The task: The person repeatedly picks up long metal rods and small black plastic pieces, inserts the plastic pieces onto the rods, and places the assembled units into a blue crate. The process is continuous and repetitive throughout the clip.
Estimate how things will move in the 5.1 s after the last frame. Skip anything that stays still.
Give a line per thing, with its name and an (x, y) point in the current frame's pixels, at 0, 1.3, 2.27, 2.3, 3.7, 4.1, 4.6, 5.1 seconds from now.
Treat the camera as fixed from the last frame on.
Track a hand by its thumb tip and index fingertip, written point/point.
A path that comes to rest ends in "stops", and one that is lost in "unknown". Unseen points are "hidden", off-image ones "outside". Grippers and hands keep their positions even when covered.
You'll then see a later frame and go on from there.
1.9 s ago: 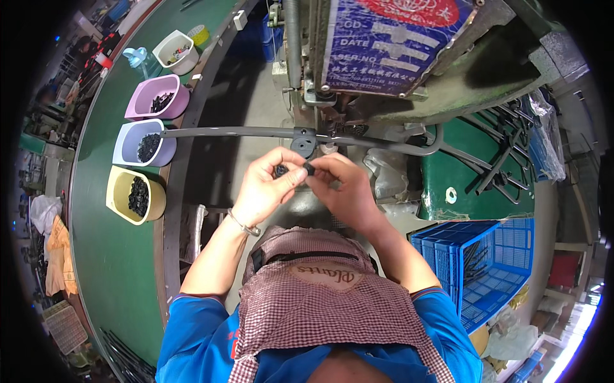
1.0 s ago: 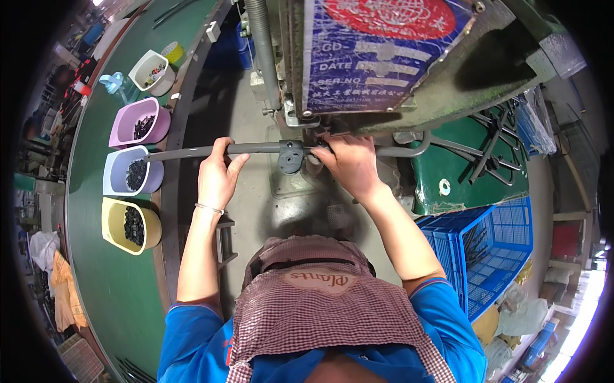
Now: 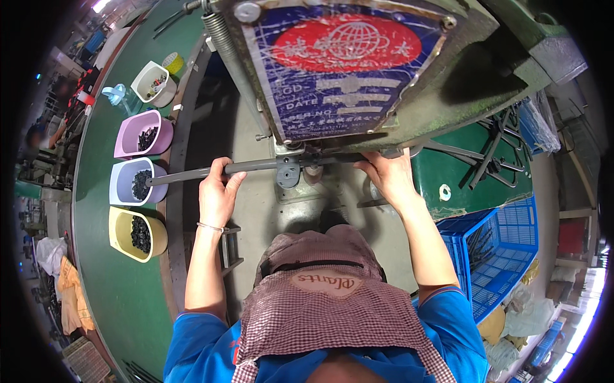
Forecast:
bent gray metal rod with round hinge: (288, 168) (284, 167) (482, 200) (485, 198) (495, 178) stops
bent gray metal rod with round hinge: hidden hidden (485, 167) (485, 167) (466, 165) (412, 185) (305, 182) (283, 167)
left hand: (244, 174)/(230, 164) (238, 174)/(228, 162) (247, 99)/(245, 98) (248, 99)/(246, 98) (248, 150)/(249, 142) (298, 161)/(298, 161) (257, 202)/(247, 185) (235, 175)/(228, 161)
right hand: (357, 167)/(362, 151) (339, 168)/(340, 145) (499, 209)/(501, 201) (502, 205)/(503, 196) (481, 167)/(482, 155) (433, 174)/(433, 166) (347, 182)/(341, 163) (325, 169)/(318, 139)

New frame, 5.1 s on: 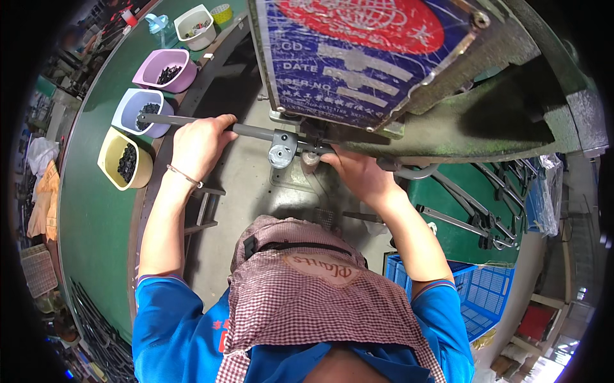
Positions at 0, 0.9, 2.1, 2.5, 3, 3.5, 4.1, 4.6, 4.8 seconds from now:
bent gray metal rod with round hinge: (283, 146) (287, 149) (289, 147) (286, 148) (285, 149) (283, 148) (393, 226) (489, 215) (486, 205)
small black plastic piece: hidden (292, 170) (319, 147) hidden hidden hidden hidden hidden hidden
left hand: (234, 135)/(233, 120) (287, 172)/(290, 166) (244, 138)/(242, 128) (242, 139)/(241, 129) (241, 141)/(240, 129) (239, 140)/(239, 127) (282, 64)/(288, 61) (283, 68)/(286, 67) (278, 69)/(282, 67)
right hand: (322, 162)/(327, 131) (291, 184)/(295, 164) (315, 155)/(324, 136) (354, 170)/(362, 151) (355, 171)/(363, 159) (341, 167)/(348, 147) (420, 242)/(427, 231) (500, 226)/(505, 215) (502, 221)/(499, 209)

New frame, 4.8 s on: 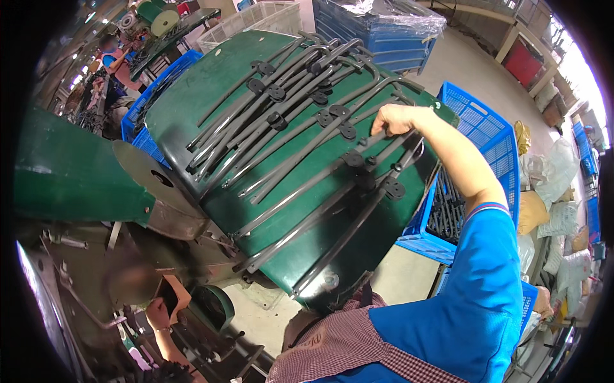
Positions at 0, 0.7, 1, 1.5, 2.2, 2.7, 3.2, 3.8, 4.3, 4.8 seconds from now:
bent gray metal rod with round hinge: (353, 159) (345, 149) hidden hidden hidden hidden hidden hidden hidden hidden
bent gray metal rod with round hinge: (339, 113) (327, 122) (335, 171) (289, 300) (208, 359) (210, 355) (201, 374) (209, 365) (208, 358) (205, 355)
small black plastic piece: hidden hidden hidden hidden hidden hidden outside (217, 346) (211, 346) hidden
left hand: (161, 302)/(160, 298) (161, 324)/(162, 324) (197, 360)/(199, 363) (202, 354)/(204, 355) (191, 377)/(179, 371) (178, 375)/(183, 365) (186, 382)/(195, 368) outside/(199, 378) (197, 374)/(187, 368) (191, 368)/(181, 363)
right hand: (389, 132)/(372, 130) (364, 100)/(354, 88) (357, 145)/(353, 134) (307, 274)/(296, 265) (229, 346)/(217, 340) (228, 343)/(213, 330) outside (223, 348)/(212, 345) (215, 349)/(204, 342) (221, 348)/(207, 336)

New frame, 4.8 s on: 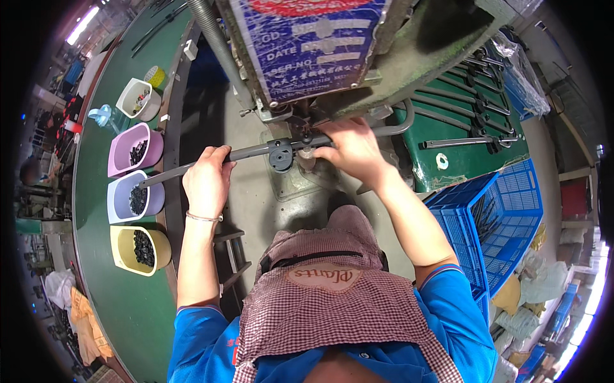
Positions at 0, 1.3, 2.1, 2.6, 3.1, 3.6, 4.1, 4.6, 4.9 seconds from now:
bent gray metal rod with round hinge: (280, 152) (280, 155) (281, 154) (280, 155) (281, 154) (281, 158) (439, 163) (484, 123) (484, 123)
bent gray metal rod with round hinge: hidden hidden hidden hidden hidden (486, 99) (486, 99) (478, 97) (472, 99)
left hand: (231, 164)/(227, 149) (232, 167)/(228, 152) (232, 164)/(230, 148) (231, 167)/(230, 150) (234, 166)/(230, 152) (194, 123)/(201, 105) (237, 90)/(237, 84) (239, 95)/(242, 89) (239, 98)/(241, 94)
right hand: (316, 152)/(317, 127) (351, 148)/(352, 128) (349, 148)/(348, 126) (350, 149)/(348, 128) (349, 147)/(347, 125) (336, 151)/(341, 139) (478, 166)/(479, 155) (498, 112)/(492, 104) (488, 105)/(483, 101)

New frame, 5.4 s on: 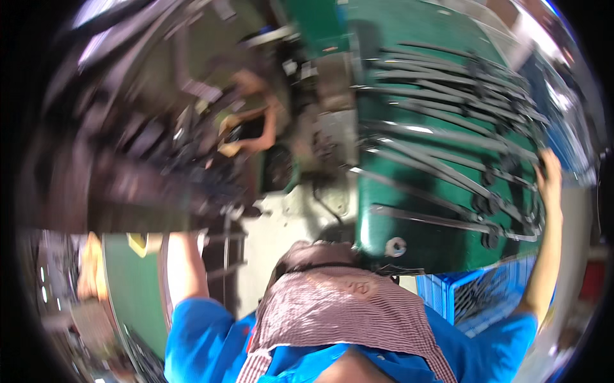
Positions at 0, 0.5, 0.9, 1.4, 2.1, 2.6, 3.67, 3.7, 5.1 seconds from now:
bent gray metal rod with round hinge: (504, 150) (397, 223) (275, 237) (218, 209) (204, 218) (204, 218) (230, 204) (231, 203) (247, 221)
small black plastic piece: hidden hidden hidden hidden (204, 234) (228, 232) hidden hidden hidden
left hand: (200, 169)/(197, 178) (225, 200)/(224, 203) (223, 223)/(221, 217) (196, 213)/(190, 198) (159, 219)/(197, 192) (222, 235)/(225, 222) (200, 208)/(197, 197) (200, 208)/(197, 197) (207, 139)/(210, 127)
right hand: (538, 165)/(541, 151) (443, 210)/(444, 200) (322, 230)/(315, 216) (253, 209)/(248, 189) (215, 240)/(206, 228) (231, 240)/(228, 225) (271, 210)/(275, 188) (277, 211)/(278, 189) (296, 234)/(292, 223)

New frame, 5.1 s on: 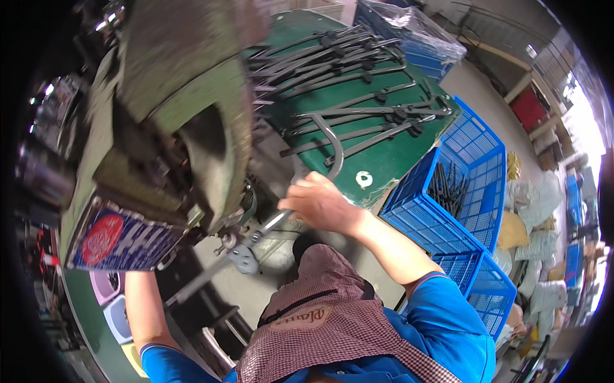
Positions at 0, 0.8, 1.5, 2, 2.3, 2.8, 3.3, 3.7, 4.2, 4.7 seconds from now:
bent gray metal rod with round hinge: (241, 255) (386, 128) (388, 112) hidden hidden hidden hidden hidden hidden hidden
bent gray metal rod with round hinge: (366, 76) (366, 76) (385, 72) (372, 135) (260, 250) (206, 252) (213, 253) (219, 246) (224, 242) (220, 246)
handful of black plastic pieces: hidden hidden hidden hidden hidden (148, 359) (148, 359) (155, 353) (156, 345) (149, 356)
left hand: (156, 213)/(153, 201) (167, 194)/(166, 191) (200, 259)/(200, 259) (205, 245)/(206, 250) (249, 271)/(235, 265) (192, 267)/(181, 258) (199, 264)/(190, 254) (151, 347)/(152, 352) (160, 340)/(155, 336) (138, 353)/(139, 353)
right hand: (293, 220)/(286, 210) (420, 107)/(412, 98) (402, 70)/(398, 62) (394, 104)/(384, 99) (290, 214)/(278, 206) (266, 213)/(250, 200) (267, 214)/(257, 203) (267, 211)/(261, 196) (271, 210)/(267, 194) (272, 213)/(263, 198)

